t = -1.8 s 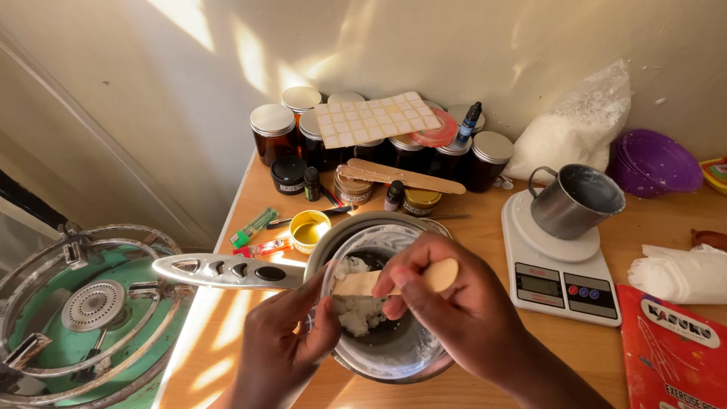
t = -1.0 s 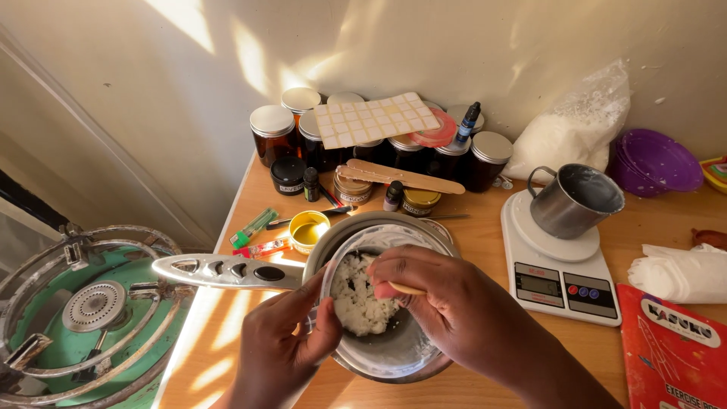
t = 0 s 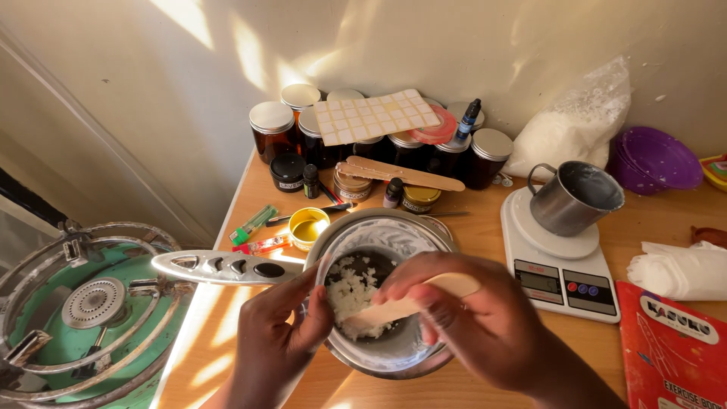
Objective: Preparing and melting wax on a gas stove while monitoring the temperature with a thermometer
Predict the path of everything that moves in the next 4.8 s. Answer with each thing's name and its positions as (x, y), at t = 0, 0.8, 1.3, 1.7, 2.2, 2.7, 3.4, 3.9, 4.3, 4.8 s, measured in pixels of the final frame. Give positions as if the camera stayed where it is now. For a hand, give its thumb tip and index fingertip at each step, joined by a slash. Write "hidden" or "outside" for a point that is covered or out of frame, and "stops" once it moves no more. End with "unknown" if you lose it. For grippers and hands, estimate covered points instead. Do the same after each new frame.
wooden stirring stick: (407, 304) (439, 263) (408, 311) (450, 277) (405, 271) (389, 276) (426, 282) (433, 266) (412, 326) (431, 305)
left hand: (323, 293)/(333, 261) (324, 291)/(337, 257) (328, 290)/(341, 257) (327, 293)/(337, 257) (333, 303)/(337, 264) (333, 307)/(337, 265) (327, 300)/(336, 263) (329, 300)/(338, 265) (330, 298)/(339, 260) (328, 290)/(343, 260)
right hand: (418, 290)/(393, 302) (460, 241)/(433, 247) (387, 322)/(378, 326) (442, 285)/(419, 281) (404, 244)/(388, 273) (399, 268)/(373, 267) (408, 283)/(378, 269) (453, 244)/(427, 255) (388, 333)/(373, 334) (432, 317)/(400, 307)

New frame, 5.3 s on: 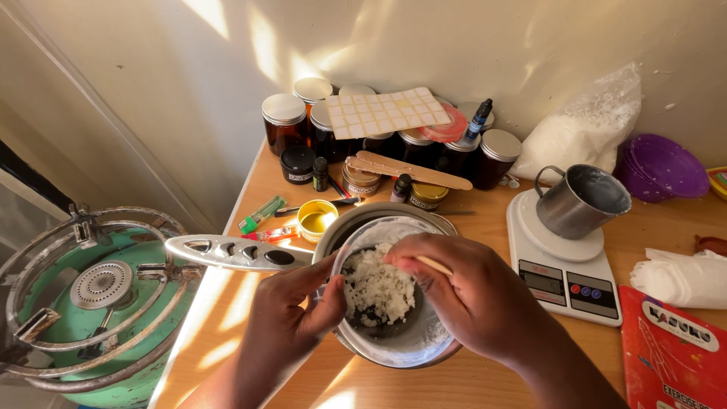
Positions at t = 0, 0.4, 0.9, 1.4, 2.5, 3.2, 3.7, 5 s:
wooden stirring stick: (426, 264) (432, 255) (421, 292) (462, 303) (423, 269) (435, 261) (459, 243) (405, 257)
left hand: (343, 282)/(356, 259) (341, 280)/(357, 259) (344, 290)/(349, 249) (341, 282)/(353, 253) (339, 285)/(347, 248) (356, 254)/(344, 263) (401, 215)/(386, 238) (397, 227)/(392, 244)
right hand: (406, 267)/(389, 258) (438, 229)/(414, 256) (389, 295)/(374, 301) (445, 303)/(411, 291) (423, 252)/(419, 246) (442, 207)/(425, 197) (492, 204)/(484, 199) (387, 264)/(401, 261)

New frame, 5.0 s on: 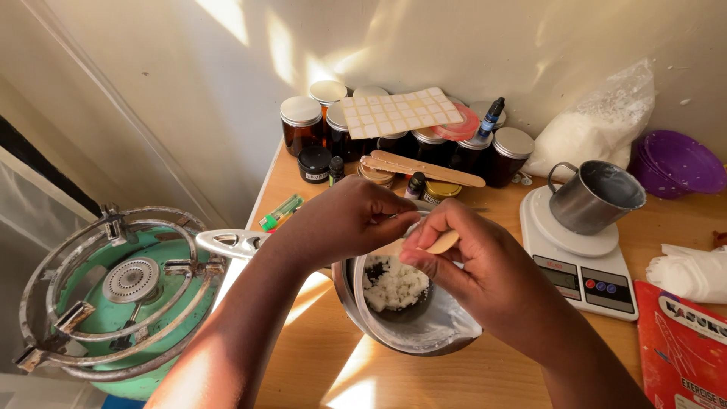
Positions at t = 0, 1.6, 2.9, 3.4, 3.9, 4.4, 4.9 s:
wooden stirring stick: (432, 243) (418, 236) (456, 284) stops
clear plastic measuring jug of wax: (415, 282) (408, 273) (418, 258) (418, 269) (413, 273) stops
bundle of white tissue paper: (689, 274) (689, 274) (689, 274) (664, 188) (637, 98) (460, 151) (464, 199)
left hand: (416, 221)/(411, 238) (409, 210)/(389, 231) (396, 206)/(404, 191) (400, 215)/(395, 203) (388, 141)/(397, 149) (461, 203)/(403, 125) (424, 179)/(436, 153)
right hand: (409, 255)/(422, 252) (432, 223)/(437, 236) unknown

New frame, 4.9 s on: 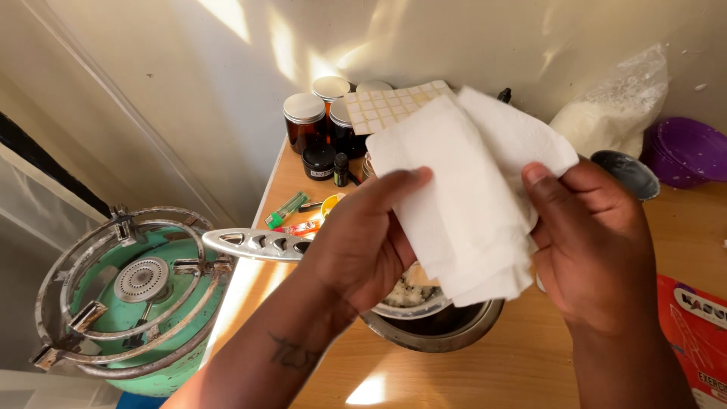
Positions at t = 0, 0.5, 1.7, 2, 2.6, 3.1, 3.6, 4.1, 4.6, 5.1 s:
bundle of white tissue paper: (466, 193) (476, 182) (521, 141) (464, 166) (415, 158) (455, 142) (378, 160) (469, 190) (488, 179) (416, 156)
left hand: (423, 173)/(436, 147) (443, 205)/(445, 166) (436, 173)/(412, 121) (460, 199)/(467, 169) (432, 174)/(432, 155) (488, 256)/(490, 144) (348, 159)/(354, 153) (442, 202)/(448, 139) (461, 189)/(457, 123) (396, 174)/(399, 153)
right hand: (530, 174)/(529, 167) (539, 184)/(543, 147) (548, 194)/(545, 116) (502, 189)/(482, 147) (510, 182)/(536, 133) (505, 195)/(481, 172) (611, 138)/(615, 115) (505, 258)/(490, 195) (489, 226)/(497, 198) (563, 175)/(583, 161)

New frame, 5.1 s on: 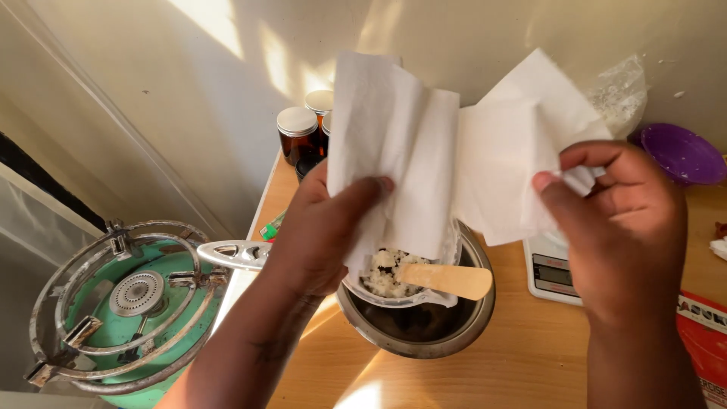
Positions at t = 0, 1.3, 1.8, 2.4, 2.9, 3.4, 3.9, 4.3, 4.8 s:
bundle of white tissue paper: (403, 165) (341, 153) (266, 93) (366, 169) (317, 152) (388, 197) (356, 189) (337, 189) (248, 155)
folded sheet of white tissue: hidden hidden hidden hidden hidden hidden hidden (503, 171) (503, 235)
left hand: (384, 183)/(388, 163) (361, 149)/(350, 138) (301, 117)/(292, 115) (391, 177)/(395, 153) (344, 156)/(346, 136) (411, 189)/(427, 169) (375, 187)/(408, 161) (364, 199)/(438, 139) (267, 160)/(318, 122)
right hand: (543, 181)/(562, 167) (574, 157)/(568, 142) (683, 129)/(693, 126) (533, 176)/(533, 154) (635, 142)/(689, 104) (480, 252)/(460, 222) (433, 288)/(428, 222) (534, 191)/(587, 131) (515, 226)/(507, 209)

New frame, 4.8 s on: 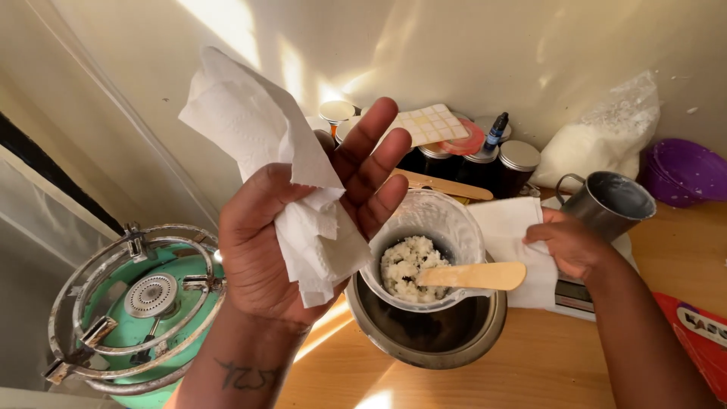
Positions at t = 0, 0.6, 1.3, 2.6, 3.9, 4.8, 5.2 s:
wooden stirring stick: (471, 276) (471, 276) (471, 276) (471, 276) (471, 276) (592, 264) (539, 271)
clear plastic measuring jug of wax: (420, 250) (420, 250) (420, 250) (420, 250) (420, 250) (493, 204) (479, 226)
bundle of white tissue paper: (278, 170) (274, 172) (273, 174) (275, 169) (304, 161) (307, 167) (297, 165)
folded sheet of white tissue: (513, 248) (508, 248) (505, 258) (509, 285) (524, 294) stops
left hand: (296, 176)/(344, 140) (290, 177)/(350, 140) (301, 182)/(355, 147) (305, 180)/(340, 147) (341, 166)/(340, 157) (332, 171)/(353, 150) (327, 164)/(333, 157)
right hand: (525, 239)/(518, 222) (518, 242)/(500, 226) (473, 265)/(486, 223) (451, 261)/(440, 239) (508, 233)/(481, 231) (553, 210)/(533, 205) (530, 222)/(506, 201)

